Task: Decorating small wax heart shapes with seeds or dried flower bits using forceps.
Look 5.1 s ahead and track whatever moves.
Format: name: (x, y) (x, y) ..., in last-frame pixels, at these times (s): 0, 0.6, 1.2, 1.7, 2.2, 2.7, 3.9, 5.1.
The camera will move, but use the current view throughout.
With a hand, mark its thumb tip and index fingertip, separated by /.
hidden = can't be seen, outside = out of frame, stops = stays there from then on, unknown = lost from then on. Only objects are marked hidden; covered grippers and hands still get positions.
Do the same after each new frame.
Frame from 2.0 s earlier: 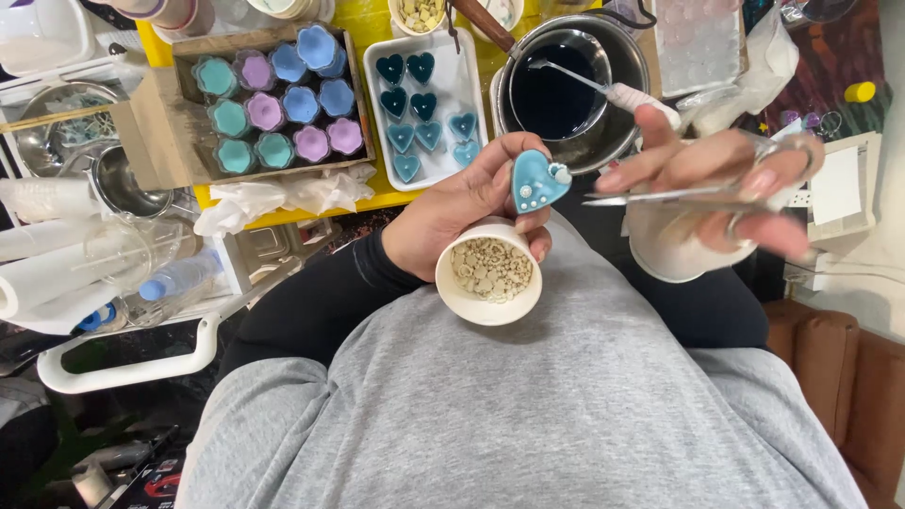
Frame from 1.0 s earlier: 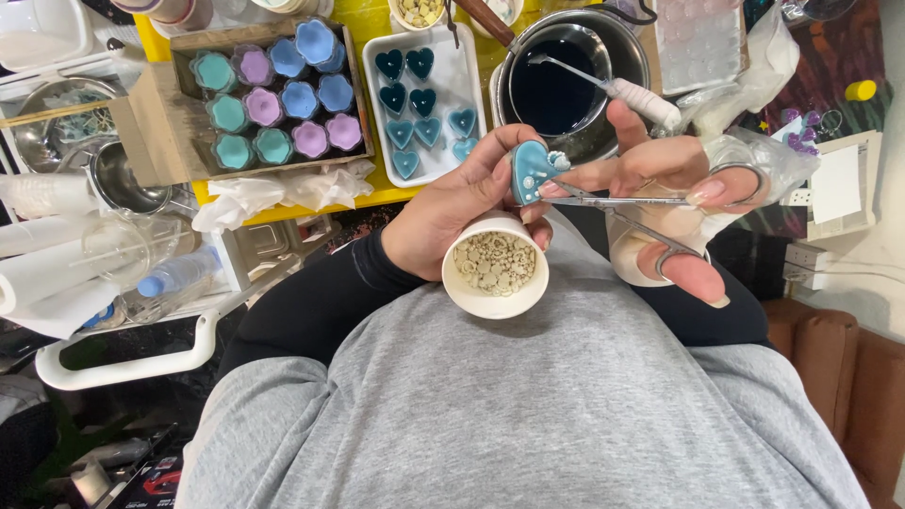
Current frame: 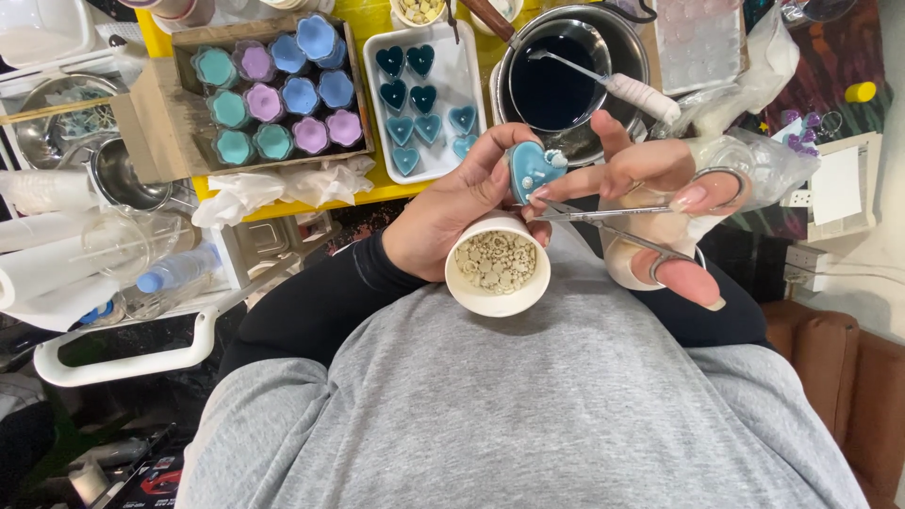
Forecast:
blue wax heart with white decorations: (534, 170) (535, 169) (535, 170) (536, 173) (528, 165) (498, 148) (468, 126) (483, 135)
white paper cup of beads: (498, 267) (498, 265) (497, 266) (499, 267) (497, 260) (497, 242) (496, 220) (498, 230)
metal forceps: (629, 223) (632, 224) (662, 222) (646, 218) (687, 203) (611, 238) (551, 229) (602, 214)
left hand: (501, 165)/(536, 142) (501, 162)/(538, 142) (500, 166)/(532, 151) (504, 165)/(540, 148) (495, 163)/(532, 136) (467, 142)/(502, 118) (441, 129)/(460, 106) (449, 130)/(481, 110)
right hand: (710, 292)/(686, 199) (722, 295)/(693, 193) (752, 290)/(723, 188) (732, 296)/(710, 188) (790, 285)/(758, 172) (717, 289)/(648, 218) (577, 301)/(561, 237) (675, 255)/(625, 224)

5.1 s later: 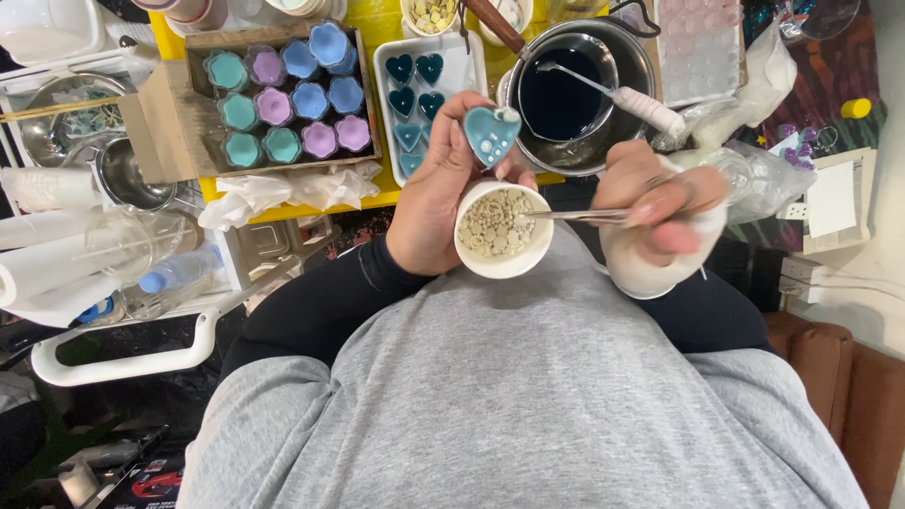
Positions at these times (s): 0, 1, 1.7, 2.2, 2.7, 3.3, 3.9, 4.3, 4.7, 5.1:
blue wax heart with white decorations: (491, 134) (536, 190) (538, 192) (537, 195) stops
white paper cup of beads: (503, 229) (511, 273) (510, 274) (508, 277) (507, 277) (505, 280) (501, 281) stops
metal forceps: (608, 215) (624, 170) (622, 168) (624, 169) (624, 169) (624, 172) (622, 177) stops
left hand: (458, 129)/(489, 109) (499, 176)/(531, 169) (503, 177)/(532, 172) (501, 178)/(533, 173) (501, 178)/(533, 174) (502, 177)/(533, 177) stops
right hand: (681, 256)/(631, 225) (710, 193)/(658, 163) (707, 188)/(660, 156) (709, 187)/(660, 158) (708, 186)/(660, 158) (705, 196)/(659, 161) (706, 215)/(659, 167) (704, 220)/(660, 171) (708, 223)/(659, 173) (704, 235)/(661, 175)

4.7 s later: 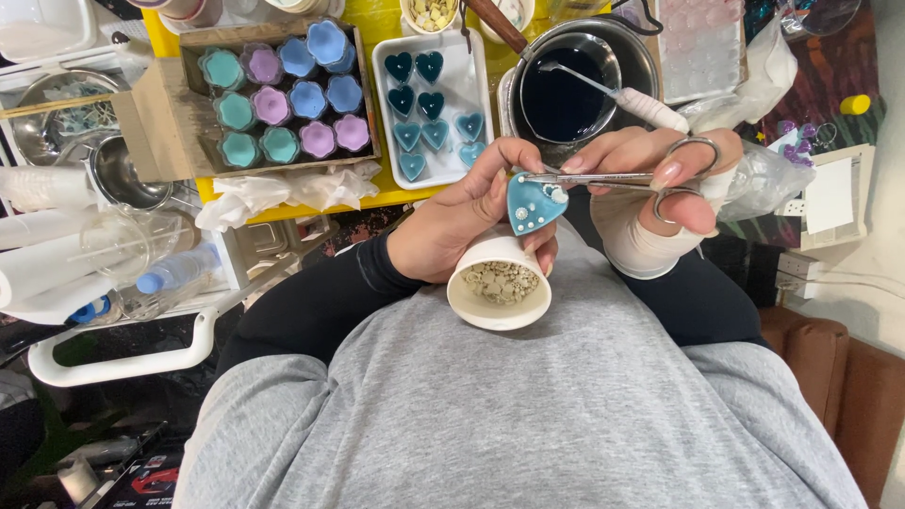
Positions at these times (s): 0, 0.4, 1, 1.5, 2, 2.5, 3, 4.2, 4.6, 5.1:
blue wax heart with white decorations: (534, 201) (533, 201) (530, 202) (540, 189) (541, 191) (545, 187) (537, 174) (495, 127) (476, 122) (478, 123)
white paper cup of beads: (499, 284) (496, 284) (493, 284) (513, 268) (514, 270) (514, 268) (516, 256) (506, 224) (504, 216) (501, 216)
metal forceps: (622, 180) (622, 184) (639, 179) (638, 215) (625, 209) (662, 229) (625, 213) (611, 234) (569, 244) (537, 238)
left hand: (500, 180)/(532, 182) (498, 180)/(533, 184) (497, 177)/(527, 185) (509, 170)/(540, 161) (511, 170)/(541, 166) (511, 167)/(538, 166) (506, 156)/(535, 142) (461, 126)/(483, 112) (443, 129)/(463, 107) (446, 127)/(468, 105)
right hand: (709, 224)/(660, 173) (705, 236)/(662, 175) (730, 224)/(681, 171) (702, 304)/(710, 201) (683, 300)/(689, 190) (729, 321)/(738, 214) (686, 301)/(679, 187) (685, 293)/(637, 224) (586, 319)/(577, 252) (545, 307)/(548, 247)

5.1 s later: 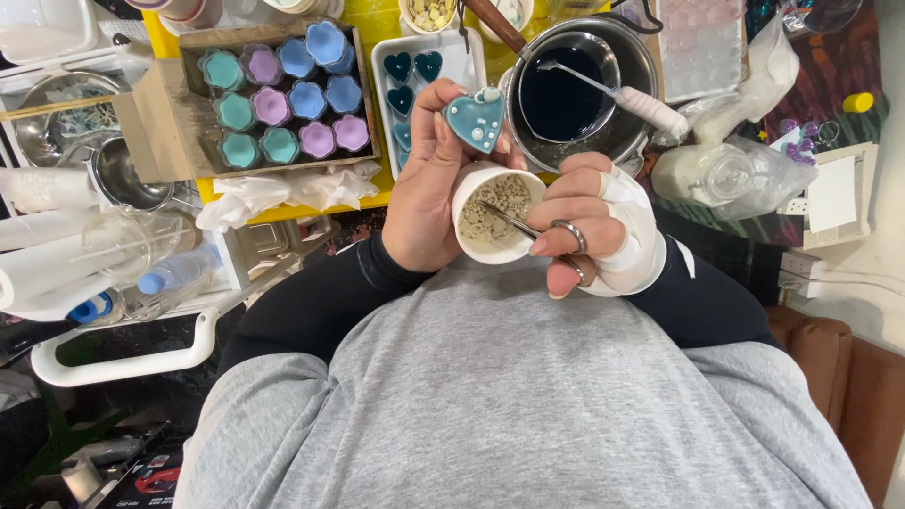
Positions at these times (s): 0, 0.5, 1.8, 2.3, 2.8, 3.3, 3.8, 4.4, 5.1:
blue wax heart with white decorations: (475, 120) (477, 121) (532, 186) (538, 199) stops
white paper cup of beads: (499, 213) (501, 214) (502, 271) (500, 279) stops
metal forceps: (534, 235) (540, 234) (649, 169) (629, 165) (625, 167) (625, 167) (624, 171) (623, 173) (654, 160)
left hand: (443, 124)/(465, 102) (444, 123)/(466, 104) (493, 166)/(530, 166) (507, 170)/(553, 179) (510, 172)/(554, 181) (508, 173)/(558, 177) (510, 173)/(557, 179) (508, 173)/(550, 181) (506, 171)/(544, 185)
right hand: (544, 304)/(546, 243) (552, 301)/(551, 242) (752, 187)/(694, 156) (720, 174)/(665, 150) (712, 175)/(656, 149) (710, 177)/(656, 151) (716, 179)/(655, 162) (715, 188)/(654, 167) (745, 191)/(689, 146)

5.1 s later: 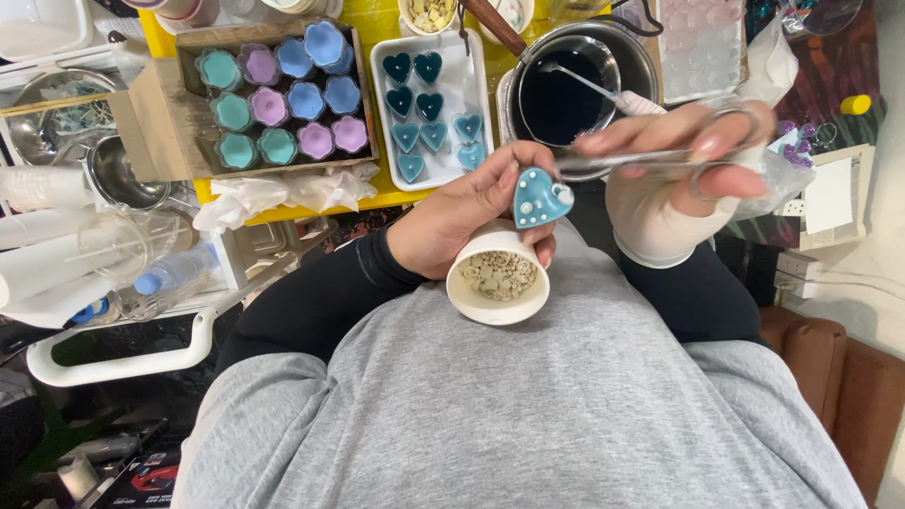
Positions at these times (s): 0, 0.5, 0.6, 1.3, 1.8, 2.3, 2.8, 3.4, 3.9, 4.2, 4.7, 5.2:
blue wax heart with white decorations: (540, 198) (540, 181) (540, 183) (545, 190) (543, 190) (546, 187) (544, 187) (484, 118) stops
white paper cup of beads: (498, 277) (508, 264) (507, 267) (507, 270) (507, 270) (508, 266) (508, 267) (508, 216) stops
metal forceps: (658, 160) (634, 223) (635, 220) (629, 213) (615, 218) (648, 210) (634, 206) (573, 251) (550, 242) (543, 238) (547, 239) (551, 239)
left hand: (509, 170)/(547, 184) (511, 163)/(546, 152) (511, 166)/(546, 155) (518, 168)/(551, 160) (516, 168)/(550, 162) (514, 165)/(549, 159) (516, 166)/(544, 165) (451, 124)/(473, 103) stops
right hand: (749, 192)/(693, 147) (668, 323)/(695, 227) (664, 318)/(696, 220) (668, 311)/(696, 197) (640, 320)/(673, 209) (698, 308)/(718, 197) (677, 304)/(681, 187) (593, 332)/(580, 257) (553, 314)/(558, 250) (545, 311)/(549, 247) (545, 308)/(554, 252) (553, 305)/(560, 248)

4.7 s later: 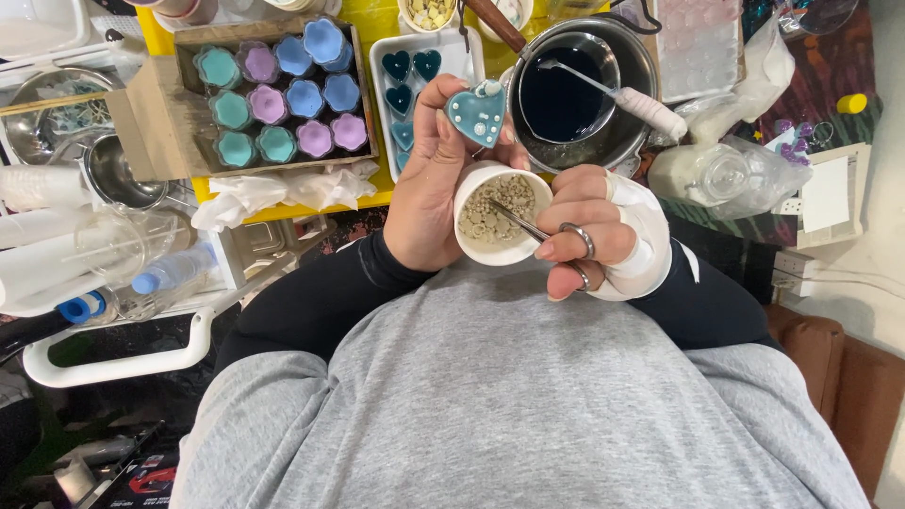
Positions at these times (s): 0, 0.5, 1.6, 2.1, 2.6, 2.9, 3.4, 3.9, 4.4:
blue wax heart with white decorations: (477, 115) (477, 112) (478, 112) (515, 156) (526, 175) stops
white paper cup of beads: (503, 213) (504, 214) (503, 213) (504, 251) (507, 263) stops
metal forceps: (544, 236) (549, 237) (536, 235) (670, 199) (627, 210) (609, 211) (606, 211) stops
left hand: (445, 123)/(468, 99) (443, 122)/(468, 98) (446, 122)/(468, 96) (474, 150)/(511, 138) (489, 166)/(522, 159) stops
right hand: (543, 306)/(551, 249) (551, 303)/(558, 246) (532, 300)/(539, 249) (766, 262)/(724, 206) (682, 282)/(650, 221) (655, 290)/(638, 229) (651, 294)/(632, 233) (644, 296)/(633, 230) (639, 301)/(629, 230)

